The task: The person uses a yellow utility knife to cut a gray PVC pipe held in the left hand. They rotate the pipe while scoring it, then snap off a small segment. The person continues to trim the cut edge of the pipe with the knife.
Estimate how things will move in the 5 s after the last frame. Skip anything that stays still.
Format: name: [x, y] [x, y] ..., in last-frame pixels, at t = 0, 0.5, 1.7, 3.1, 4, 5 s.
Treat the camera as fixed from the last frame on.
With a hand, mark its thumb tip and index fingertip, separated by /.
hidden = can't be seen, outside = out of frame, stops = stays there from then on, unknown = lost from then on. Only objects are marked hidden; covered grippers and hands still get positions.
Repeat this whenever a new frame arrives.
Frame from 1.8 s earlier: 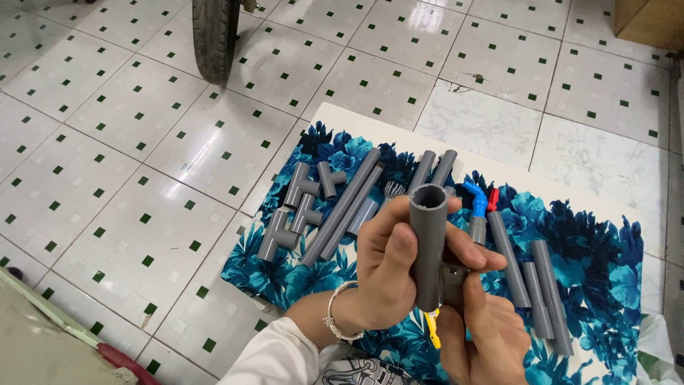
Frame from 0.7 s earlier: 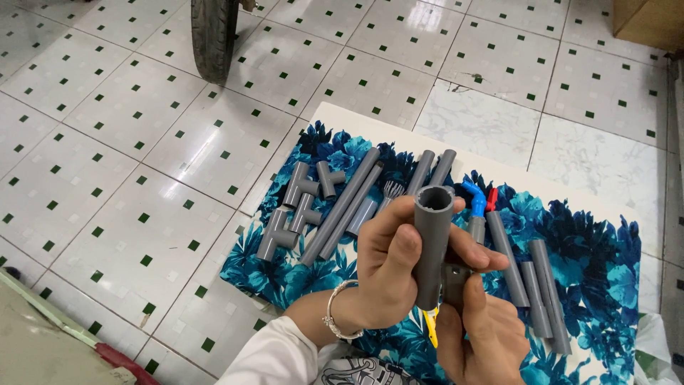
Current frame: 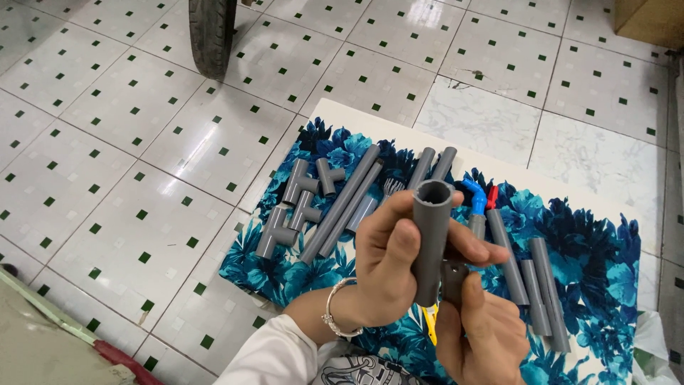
dark metal blade: [453, 281] [462, 281] [454, 283] [454, 289] [458, 288] [469, 291]
left hand: [410, 232]/[458, 201] [416, 234]/[464, 202] [408, 232]/[455, 200] [401, 229]/[453, 204] [412, 239]/[455, 208] [399, 213]/[453, 194]
right hand: [446, 300]/[484, 278] [450, 301]/[492, 277] [442, 303]/[482, 277] [448, 305]/[486, 283] [447, 302]/[485, 282] [460, 306]/[500, 278]

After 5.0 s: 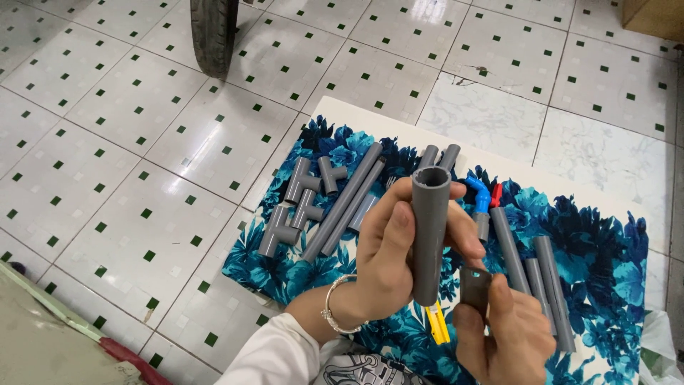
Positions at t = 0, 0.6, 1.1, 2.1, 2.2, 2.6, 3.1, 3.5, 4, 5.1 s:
gray PVC pipe: [429, 235] [471, 249] [484, 261] [460, 247] [456, 245] [440, 241] [429, 235] [429, 232] [425, 234] [431, 236]
dark metal blade: [474, 289] [479, 288] [479, 289] [445, 291] [452, 289] [463, 276] [474, 268] [455, 264] [447, 269] [450, 267]
left hand: [403, 209]/[458, 190] [460, 231]/[494, 217] [480, 234]/[509, 225] [465, 213]/[499, 210] [457, 209]/[492, 205] [431, 201]/[467, 202] [412, 196]/[455, 194] [404, 202]/[448, 191] [396, 215]/[441, 199] [406, 215]/[447, 199]
right hand: [464, 303]/[506, 275] [483, 300]/[503, 268] [491, 300]/[501, 268] [460, 311]/[461, 267] [460, 309]/[470, 260] [470, 301]/[480, 255] [474, 292]/[498, 241] [455, 288]/[479, 249] [448, 288]/[472, 254] [450, 285]/[473, 252]

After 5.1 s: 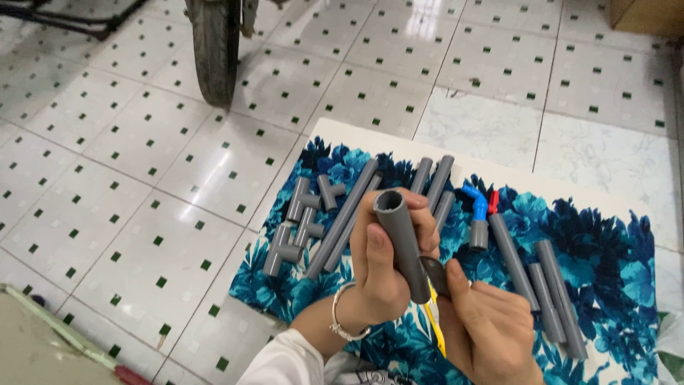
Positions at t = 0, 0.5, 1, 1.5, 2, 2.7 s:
dark metal blade: [435, 275] [431, 264] stops

